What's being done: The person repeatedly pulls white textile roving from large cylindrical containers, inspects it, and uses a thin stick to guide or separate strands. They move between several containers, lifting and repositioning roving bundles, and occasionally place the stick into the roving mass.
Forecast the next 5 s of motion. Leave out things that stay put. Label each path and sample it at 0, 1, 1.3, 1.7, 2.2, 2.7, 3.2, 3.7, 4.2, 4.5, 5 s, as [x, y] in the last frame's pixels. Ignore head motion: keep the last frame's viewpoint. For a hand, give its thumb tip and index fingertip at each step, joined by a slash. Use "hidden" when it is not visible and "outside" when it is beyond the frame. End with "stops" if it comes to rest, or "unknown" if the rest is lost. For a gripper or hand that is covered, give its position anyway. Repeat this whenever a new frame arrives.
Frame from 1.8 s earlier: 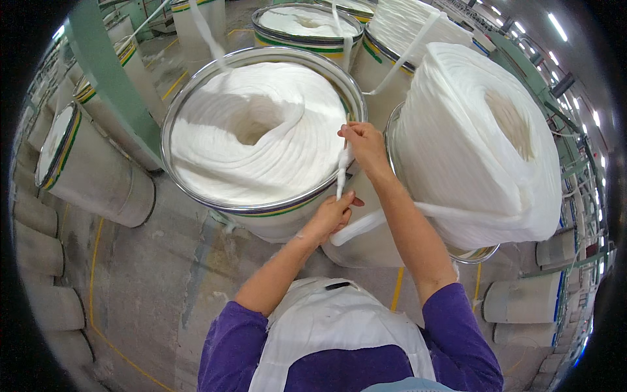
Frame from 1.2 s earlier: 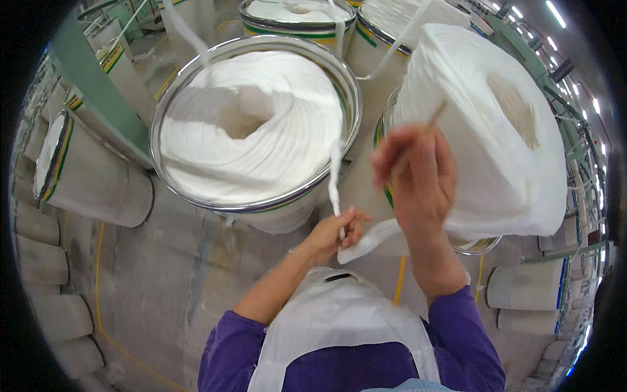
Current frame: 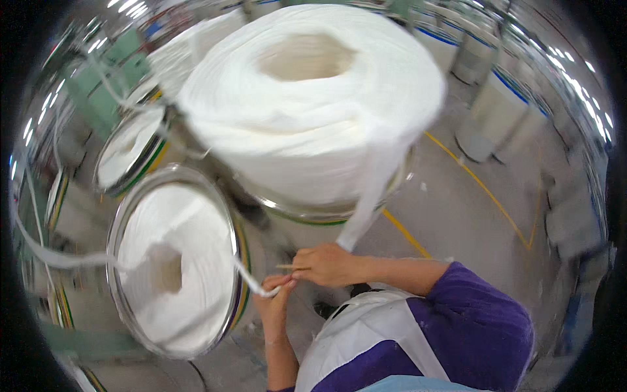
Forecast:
thin wooden stick: [288, 267] [476, 163] [489, 164] [505, 172] [518, 110] [513, 98] [509, 87] [504, 77] hidden hidden hidden
blue-striped roving can: hidden [490, 114] [490, 114] [490, 114] [490, 114] [498, 116] [496, 110] [484, 99] [481, 99] [479, 91] [472, 76]
blue-striped roving can: hidden [422, 62] [422, 62] [422, 62] [422, 62] [422, 62] [422, 62] [422, 62] [422, 62] [422, 62] [426, 50]
left hand: [292, 283]/[290, 280] [382, 227]/[381, 227] [407, 180]/[402, 179] [478, 134]/[476, 134] [492, 104]/[491, 104] [508, 81]/[508, 80] [505, 76]/[504, 76] [486, 59]/[484, 60] [488, 66]/[481, 60] [478, 58]/[474, 53] [454, 44]/[454, 38]
right hand: [295, 279]/[297, 274] [477, 163]/[474, 164] [488, 162]/[487, 168] [504, 169]/[505, 177] [517, 108]/[517, 112] [519, 93]/[520, 96] [519, 84]/[519, 89] [503, 77]/[501, 74] [513, 79]/[512, 82] [504, 71]/[504, 73] [476, 52]/[477, 50]

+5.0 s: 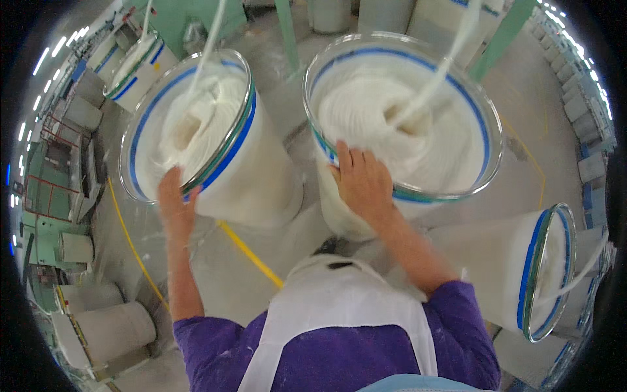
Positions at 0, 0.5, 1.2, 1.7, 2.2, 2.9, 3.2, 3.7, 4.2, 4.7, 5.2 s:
thin wooden stick: hidden [255, 200] [225, 206] hidden hidden hidden hidden hidden hidden hidden hidden
blue-striped roving can: [397, 132] [396, 159] [396, 159] [396, 159] [396, 159] [396, 159] hidden hidden hidden hidden hidden
blue-striped roving can: [211, 142] [205, 150] [163, 151] [175, 130] [257, 84] [224, 34] stops
blue-striped roving can: [140, 71] [140, 71] [140, 71] [140, 71] [140, 71] [140, 71] [109, 77] [120, 60] [148, 41] [167, 28] [184, 13]
left hand: [196, 188]/[179, 167] [184, 194]/[173, 192] [226, 261]/[227, 254] [215, 302]/[215, 300] [206, 287]/[207, 286] [159, 187]/[161, 188] [140, 156]/[141, 158] [113, 87]/[117, 90] [139, 66]/[134, 73] [146, 56]/[143, 59] [170, 27]/[174, 24]
right hand: [331, 168]/[343, 143] [260, 199]/[254, 175] [213, 188]/[218, 175] [177, 165]/[184, 163] [286, 55]/[297, 58] [125, 95]/[125, 94] [114, 90]/[117, 89] [145, 63]/[146, 65] [187, 24]/[189, 27] [184, 25]/[186, 30] [185, 26]/[186, 31]

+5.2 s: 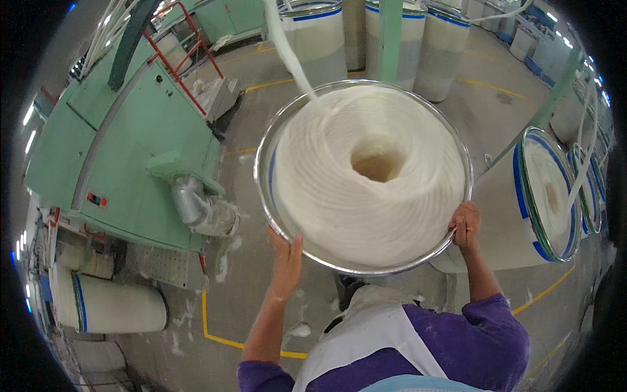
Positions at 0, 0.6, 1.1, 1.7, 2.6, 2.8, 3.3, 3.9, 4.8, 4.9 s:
thin wooden stick: hidden hidden hidden hidden [267, 37] [271, 23] [277, 7] [281, 28] [282, 24] [283, 23]
blue-striped roving can: [364, 178] [379, 133] [386, 167] [373, 171] stops
left hand: [299, 237]/[275, 221] [326, 159]/[302, 137] [254, 165]/[259, 160] [224, 131]/[225, 130] [242, 40]/[243, 40] [266, 14]/[269, 12] [295, 19]/[298, 17] [298, 9]/[297, 11] [271, 20]/[274, 18] [272, 18]/[275, 15]
right hand: [459, 216]/[457, 224] [479, 148]/[469, 148] [446, 208]/[450, 211] [329, 174]/[327, 182] [264, 36]/[266, 38] [269, 22]/[270, 24] [275, 6]/[276, 11] [284, 21]/[284, 29] [261, 3]/[266, 2] [263, 4]/[268, 4]

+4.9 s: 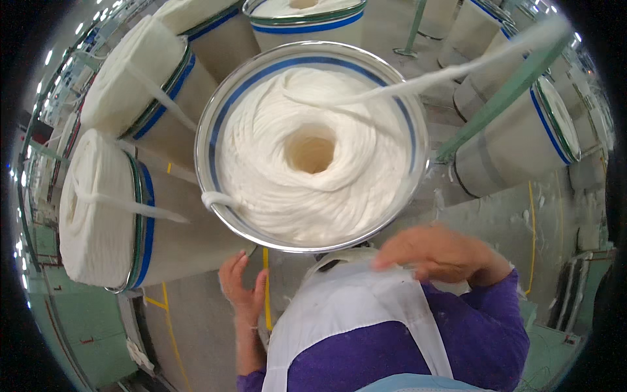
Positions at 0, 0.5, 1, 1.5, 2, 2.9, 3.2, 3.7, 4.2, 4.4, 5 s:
thin wooden stick: [387, 216] [417, 202] [463, 242] hidden hidden [309, 26] [336, 24] hidden hidden hidden hidden
blue-striped roving can: [312, 147] [321, 141] [372, 155] [435, 106] [447, 93] [446, 70] stops
blue-striped roving can: [306, 22] [306, 22] [306, 22] [306, 22] [306, 22] [312, 13] [315, 21] [313, 22] [334, 32] [362, 33] [414, 27]
left hand: [263, 273]/[249, 263] [340, 249]/[344, 239] [368, 265]/[375, 258] [432, 164]/[432, 151] [311, 107]/[316, 97] outside outside outside [223, 35]/[230, 34] [240, 56]/[247, 56] outside
right hand: [401, 285]/[371, 264] [407, 195]/[423, 196] [450, 229]/[457, 232] [494, 162]/[492, 170] [512, 132]/[507, 138] [301, 24]/[308, 24] [326, 21]/[334, 26] [305, 19]/[310, 26] [354, 27]/[353, 34] [384, 22]/[384, 28] [415, 11]/[419, 17]

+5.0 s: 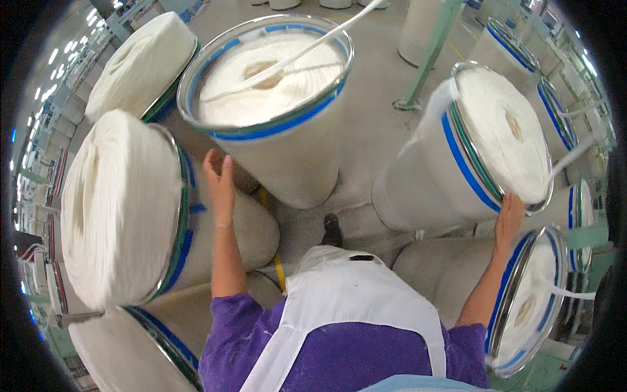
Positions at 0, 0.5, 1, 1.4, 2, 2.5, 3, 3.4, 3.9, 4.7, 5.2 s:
thin wooden stick: hidden hidden [350, 76] [394, 52] hidden hidden hidden hidden hidden hidden hidden
blue-striped roving can: [470, 152] [469, 94] stops
blue-striped roving can: [272, 106] [269, 91] [271, 78] [300, 71] [369, 41] [406, 30] [394, 22] [390, 15] [382, 20] [382, 16] [381, 14]
coil of white roving: [267, 76] [270, 81] [269, 67] [298, 60] [370, 38] [416, 20] [395, 25] [391, 18] [382, 27] [380, 22] [379, 27]
left hand: [228, 160]/[216, 152] [203, 136]/[186, 126] [223, 127]/[195, 125] [254, 118]/[220, 117] [332, 35]/[310, 31] [379, 8]/[376, 8] outside [374, 20]/[369, 28] [359, 27]/[355, 33] [374, 40]/[372, 46] [371, 36]/[372, 39]
right hand: [509, 194]/[508, 195] [396, 113]/[392, 112] [328, 73]/[341, 78] [376, 47]/[382, 59] [434, 44]/[429, 53] [425, 24]/[419, 32] [378, 73]/[382, 79] [414, 38]/[422, 38] [382, 28]/[392, 38] [371, 24]/[373, 26] [389, 32]/[396, 31]

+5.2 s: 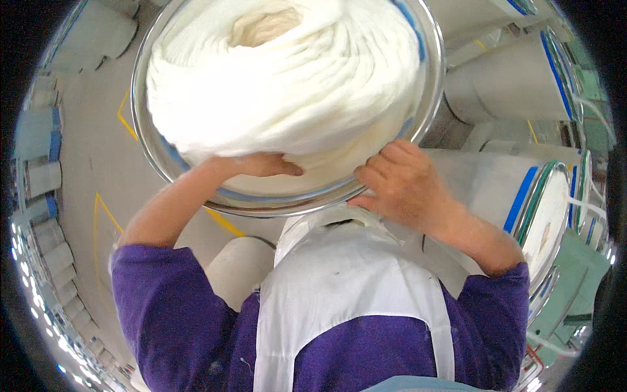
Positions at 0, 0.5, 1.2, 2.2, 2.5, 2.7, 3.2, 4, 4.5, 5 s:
blue-striped roving can: [288, 96] [327, 49] stops
can heaped with roving: [238, 269] [238, 269] [238, 269] [238, 269] [238, 269] [238, 269] [215, 387] [198, 308] [184, 284] [183, 268]
coil of white roving: [279, 69] [309, 76] [323, 58] [335, 42] [333, 29] [333, 25] [333, 22] [327, 24] [328, 24] [334, 18]
left hand: [303, 171]/[294, 134] [273, 131]/[268, 125] [380, 137]/[368, 131] [225, 308]/[226, 274] [240, 266]/[258, 251] [249, 310]/[233, 313] [252, 385]/[254, 391] [178, 327]/[165, 327] [145, 266]/[131, 268] [219, 235]/[183, 219]
right hand: [361, 205]/[371, 179] [398, 143]/[387, 128] [378, 114]/[360, 100] [370, 114]/[363, 96] [373, 116]/[377, 101] [382, 100]/[388, 87] [395, 99]/[397, 81] [374, 122]/[374, 106] [364, 114]/[364, 98] [361, 116]/[354, 86]

